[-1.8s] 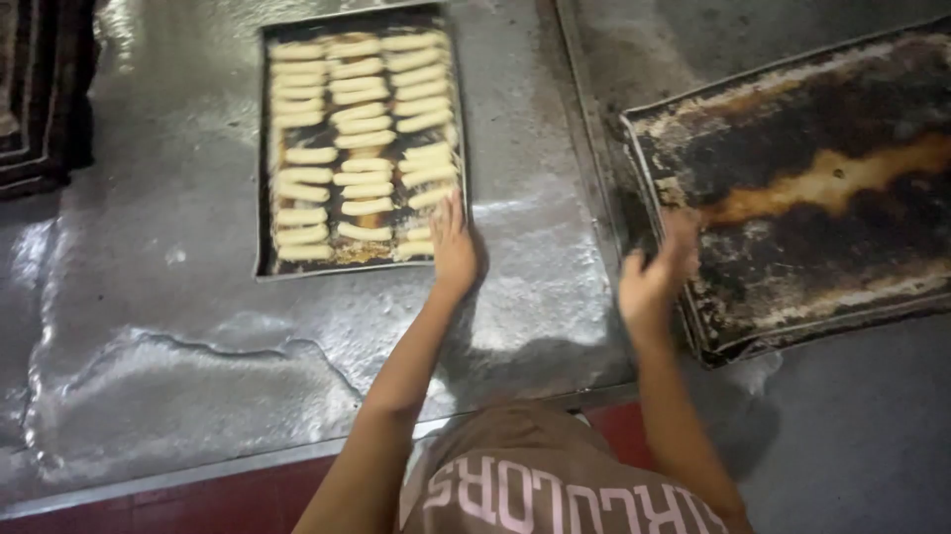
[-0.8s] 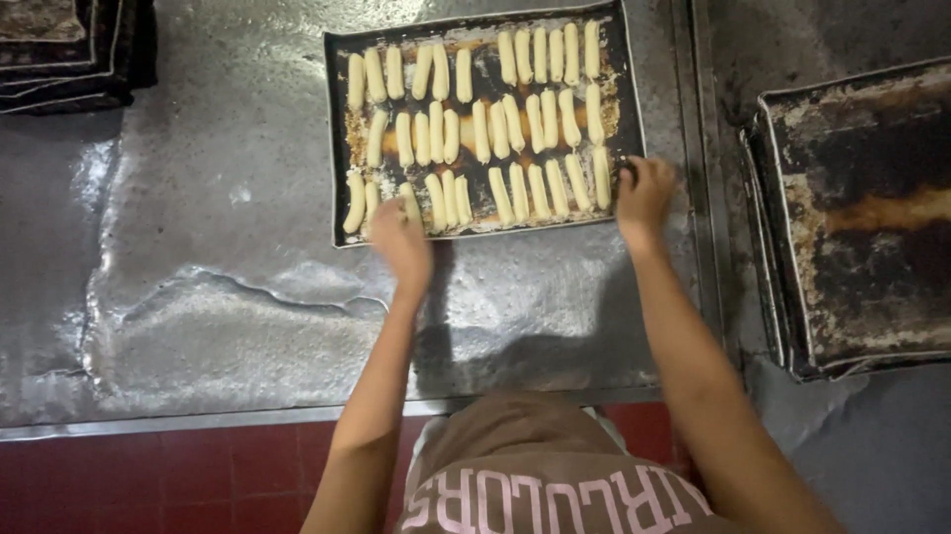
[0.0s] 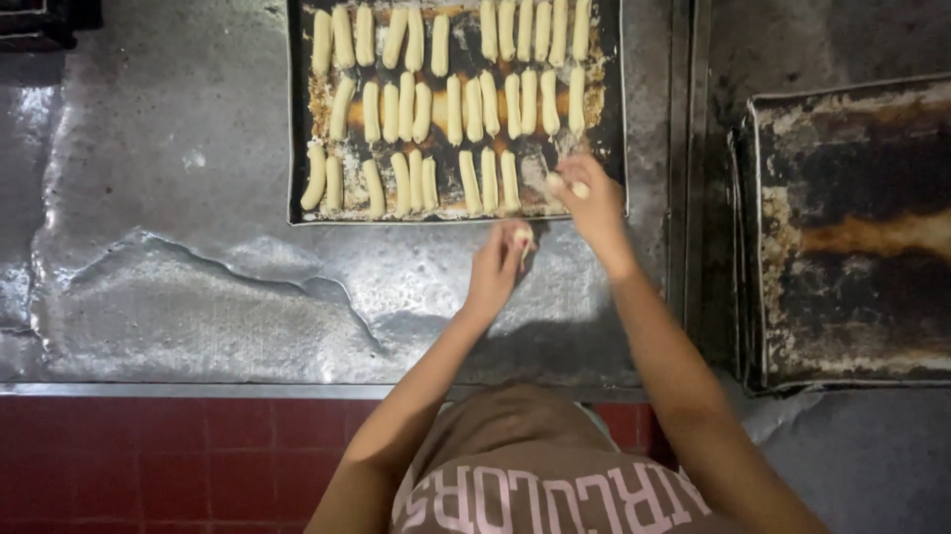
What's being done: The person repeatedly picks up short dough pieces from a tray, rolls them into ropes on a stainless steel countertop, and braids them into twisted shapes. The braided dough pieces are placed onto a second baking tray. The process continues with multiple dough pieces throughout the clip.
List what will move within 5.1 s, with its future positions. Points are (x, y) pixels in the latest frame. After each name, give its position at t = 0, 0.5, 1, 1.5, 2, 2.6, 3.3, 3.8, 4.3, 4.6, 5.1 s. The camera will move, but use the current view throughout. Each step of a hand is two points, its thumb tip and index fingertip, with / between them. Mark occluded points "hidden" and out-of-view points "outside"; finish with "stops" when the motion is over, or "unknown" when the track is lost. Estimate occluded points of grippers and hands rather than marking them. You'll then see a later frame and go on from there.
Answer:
three-strand dough braid: (562, 193) (525, 277) (521, 272) (517, 285) (529, 293) (522, 290) (512, 295) (516, 297) (547, 307) (546, 305) (846, 308)
left hand: (523, 237)/(523, 231) (504, 317)/(494, 284) (525, 308)/(521, 270) (482, 313)/(470, 274) (536, 304)/(538, 263) (451, 311)/(442, 309) (483, 296)/(474, 289) (507, 339)/(500, 320) (526, 300)/(538, 285) (520, 290)/(518, 284) (826, 267)/(828, 262)
right hand: (548, 187)/(558, 166) (528, 282)/(523, 263) (513, 266)/(521, 241) (514, 265)/(516, 263) (514, 343)/(512, 338) (598, 334)/(601, 325) (503, 330)/(515, 313) (502, 336)/(521, 323) (572, 325)/(573, 313) (577, 323)/(580, 320) (886, 353)/(898, 358)

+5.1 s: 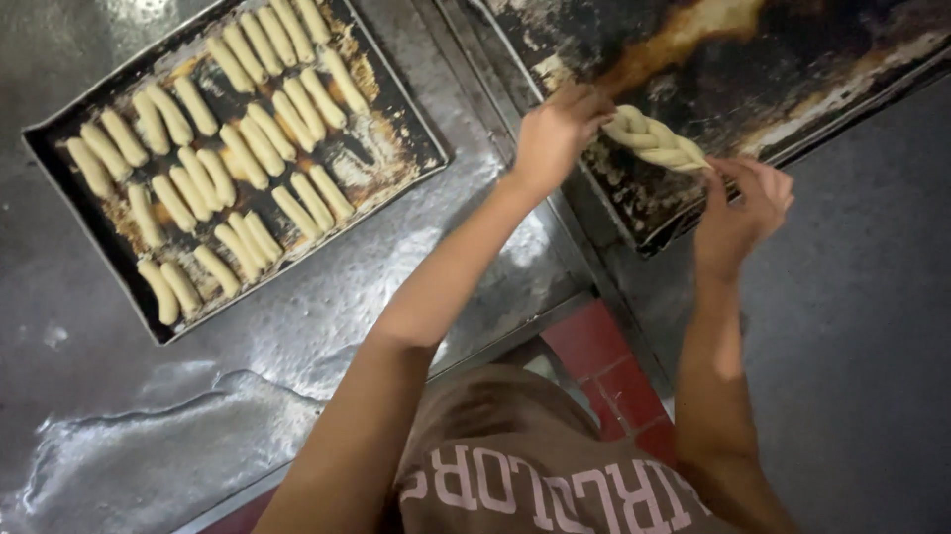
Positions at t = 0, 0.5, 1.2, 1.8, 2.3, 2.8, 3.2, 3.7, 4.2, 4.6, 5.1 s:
three-strand dough braid: (312, 202) (312, 202) (307, 207) (363, 298) (354, 290) (363, 299) (345, 309) (363, 308) (360, 305) (331, 319) (338, 324)
left hand: (610, 115)/(608, 110) (538, 142)/(541, 96) (278, 252)/(261, 247) (382, 329)/(347, 311) (338, 361)/(327, 339) (379, 300)/(351, 271) (349, 329)/(318, 303) (383, 299)/(358, 265) (346, 341)/(327, 329) (310, 341)/(296, 337) (334, 337)/(324, 338)
right hand: (705, 161)/(713, 160) (683, 165)/(734, 135) (313, 172)/(315, 153) (356, 294)/(355, 280) (354, 281)/(356, 272) (378, 301)/(366, 293) (336, 288)/(333, 262) (403, 357)/(388, 345) (432, 296)/(435, 278) (377, 352)/(374, 309) (376, 351)/(364, 340)

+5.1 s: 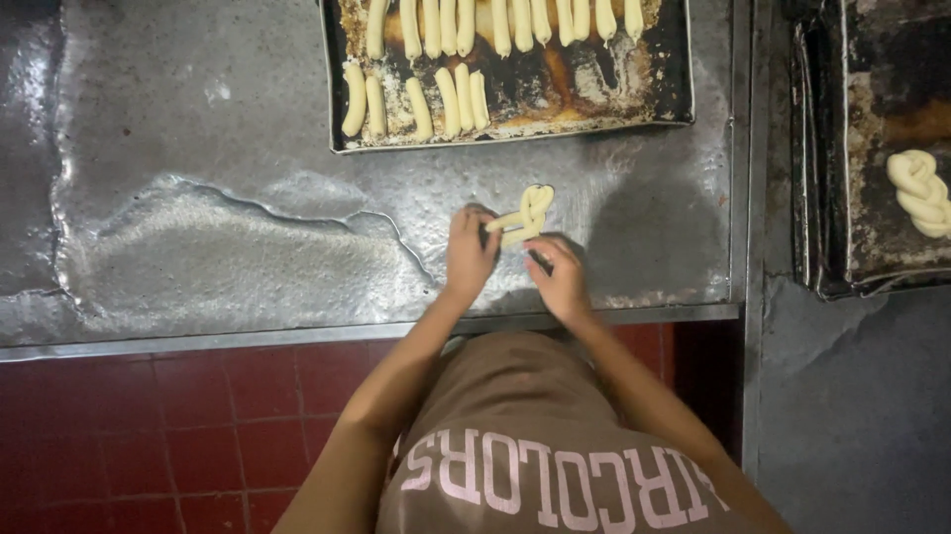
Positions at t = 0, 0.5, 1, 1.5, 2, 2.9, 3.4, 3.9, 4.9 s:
three-strand dough braid: (530, 215) (538, 220) (572, 226) (723, 213) outside outside hidden hidden hidden
three-strand dough braid: (464, 99) (464, 99) (464, 99) (464, 99) (464, 99) (464, 99) (459, 103) (453, 93) (557, 196)
left hand: (501, 228)/(492, 224) (540, 268)/(531, 250) (548, 225)/(561, 199) (655, 212)/(642, 196) outside (615, 174)/(631, 167) (425, 107)/(427, 98) (446, 87)/(431, 83) (503, 240)/(506, 227)
right hand: (527, 260)/(525, 244) (533, 260)/(550, 246) (594, 241)/(603, 219) (729, 230)/(735, 229) outside (721, 103)/(722, 92) (469, 92)/(478, 82) (458, 83)/(467, 68) (554, 191)/(563, 186)

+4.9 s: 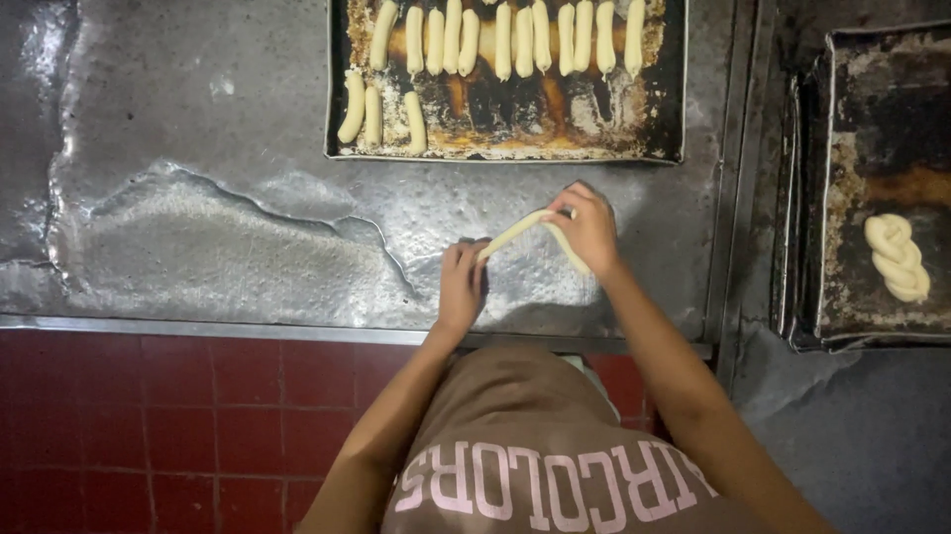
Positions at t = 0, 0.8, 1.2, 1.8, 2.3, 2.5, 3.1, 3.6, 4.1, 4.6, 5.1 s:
three-strand dough braid: (541, 223) (535, 220) (545, 233) (545, 231) (535, 227) (520, 224) (530, 237) (540, 235) (540, 238) (590, 241) (606, 235)
left hand: (486, 259)/(489, 247) (510, 215)/(511, 186) (541, 237)/(554, 209) (552, 255)/(554, 189) (473, 246)/(467, 237) (479, 229)/(473, 219) (504, 243)/(494, 234) (530, 270)/(539, 265) (525, 281)/(533, 255) (555, 243)/(569, 218) (573, 218)/(572, 218)
right hand: (540, 216)/(549, 212) (534, 210)/(541, 208) (529, 251)/(538, 243) (555, 261)/(571, 247) (579, 271)/(583, 257) (514, 279)/(527, 241) (511, 284)/(499, 268) (558, 267)/(565, 257) (535, 279)/(551, 257) (628, 252)/(627, 234) (638, 245)/(641, 240)

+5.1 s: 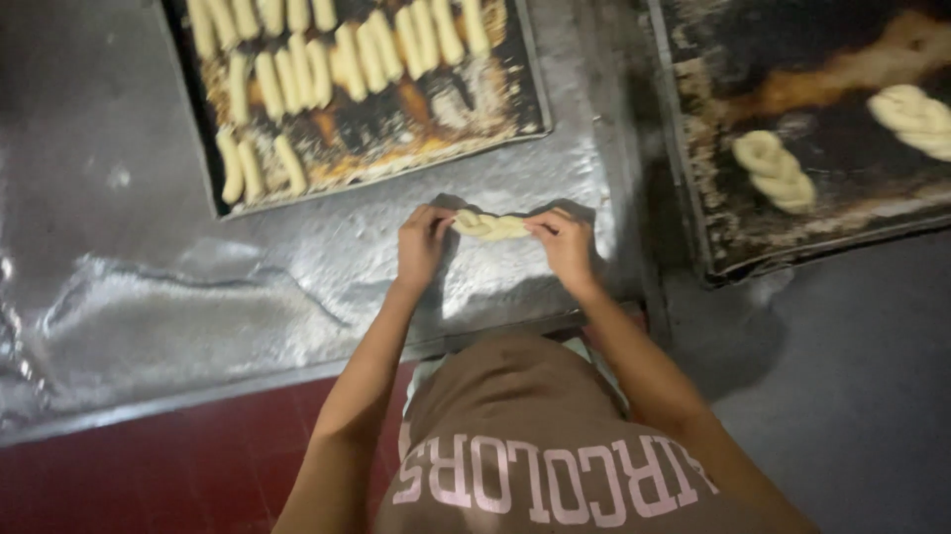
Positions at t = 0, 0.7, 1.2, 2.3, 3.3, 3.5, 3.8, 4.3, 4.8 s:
three-strand dough braid: (774, 171) (774, 171) (774, 171) (788, 161) stops
three-strand dough braid: (489, 225) outside outside outside hidden hidden hidden hidden hidden
three-strand dough braid: (449, 31) (449, 31) (449, 31) (449, 31) (476, 9) outside (443, 20) (482, 227) (446, 216)
left hand: (454, 218)/(453, 218) outside outside (743, 140)/(758, 128) (427, 34)/(426, 19) (443, 6)/outside (426, 30)/(404, 13) (454, 250)/(425, 210) (400, 284)/(393, 257)
right hand: (526, 226)/(524, 221) outside outside (818, 187)/(839, 165) (474, 2)/outside outside (446, 16)/(453, 3) (491, 228)/(478, 200) (443, 210)/(445, 202)

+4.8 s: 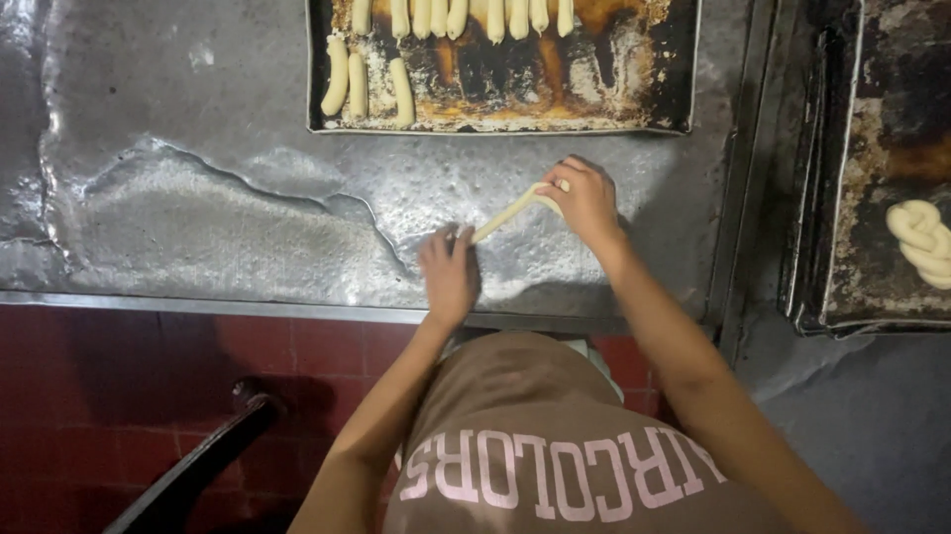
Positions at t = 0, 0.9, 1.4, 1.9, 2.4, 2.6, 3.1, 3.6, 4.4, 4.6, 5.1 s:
three-strand dough braid: (536, 199) (536, 225) (546, 227) (537, 223) (533, 227) (526, 228) (534, 225) (584, 231) outside outside outside
left hand: (471, 256)/(473, 227) (528, 226)/(538, 188) (556, 250)/(562, 184) (463, 231)/(455, 225) (497, 243)/(498, 216) (493, 241)/(488, 230) (532, 286)/(523, 251) (555, 231)/(565, 203) (948, 38)/(946, 41) (889, 50)/(907, 46) outside
right hand: (538, 192)/(543, 185) (548, 209)/(553, 210) (548, 274)/(550, 272) (596, 270)/(602, 261) (551, 265)/(553, 251) (523, 267)/(540, 238) (522, 264)/(542, 251) (609, 250)/(617, 237) outside outside (816, 51)/(817, 16)

